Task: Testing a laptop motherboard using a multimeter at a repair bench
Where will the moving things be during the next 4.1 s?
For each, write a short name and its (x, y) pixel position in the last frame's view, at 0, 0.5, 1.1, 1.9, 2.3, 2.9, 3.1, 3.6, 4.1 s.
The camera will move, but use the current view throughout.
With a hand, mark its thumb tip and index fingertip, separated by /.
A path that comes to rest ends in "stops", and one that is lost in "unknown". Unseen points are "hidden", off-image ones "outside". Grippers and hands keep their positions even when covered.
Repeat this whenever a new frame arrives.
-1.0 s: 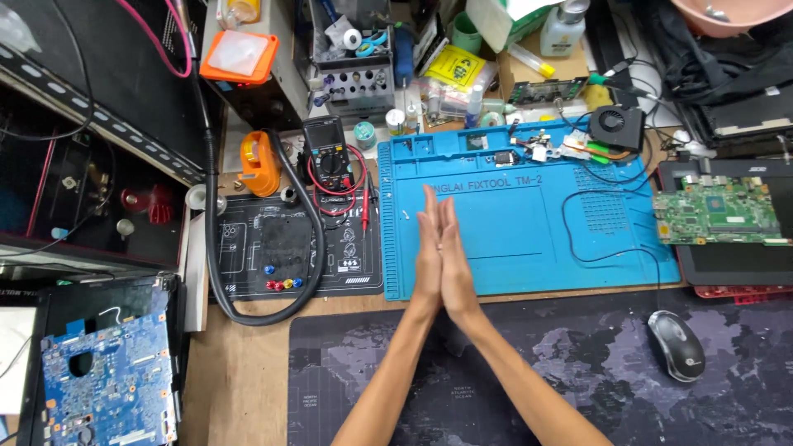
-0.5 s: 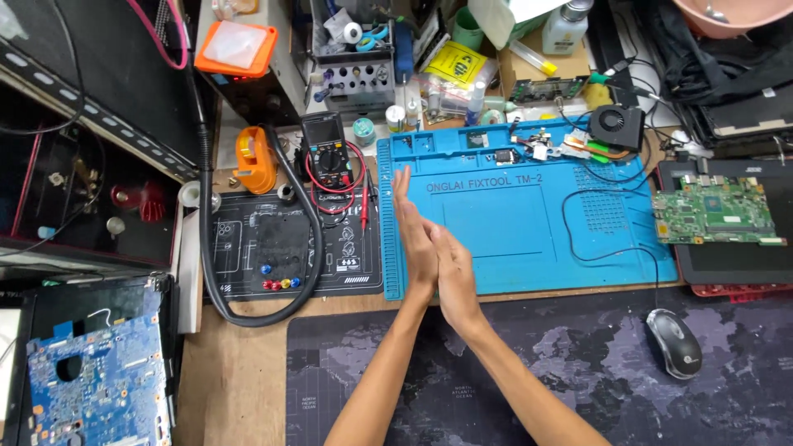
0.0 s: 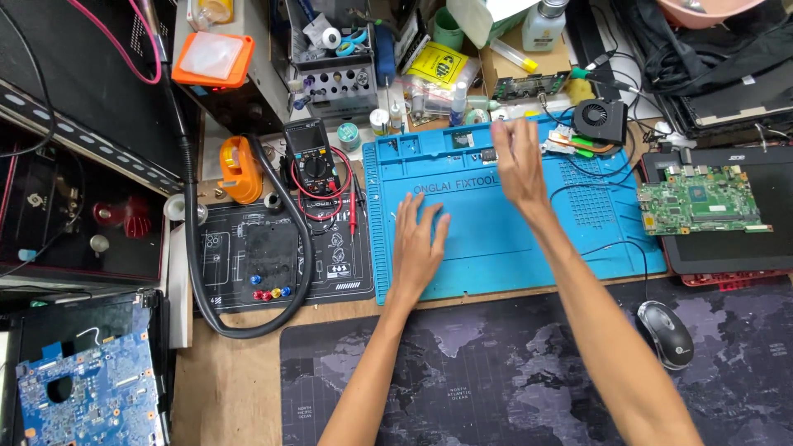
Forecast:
left hand: (448, 218)/(442, 207) (366, 210)/(378, 192) (352, 238)/(366, 224) (349, 239)/(361, 225) (348, 238)/(361, 224) (347, 239)/(359, 224) (339, 245)/(351, 229) (204, 299)/(208, 281) outside
right hand: (497, 122)/(497, 137) (404, 218)/(400, 203) (376, 188)/(389, 198) (368, 170)/(374, 177) (368, 176)/(366, 180) (368, 175)/(374, 174) (382, 168)/(373, 163) (289, 245)/(298, 280) (158, 417)/(169, 379)

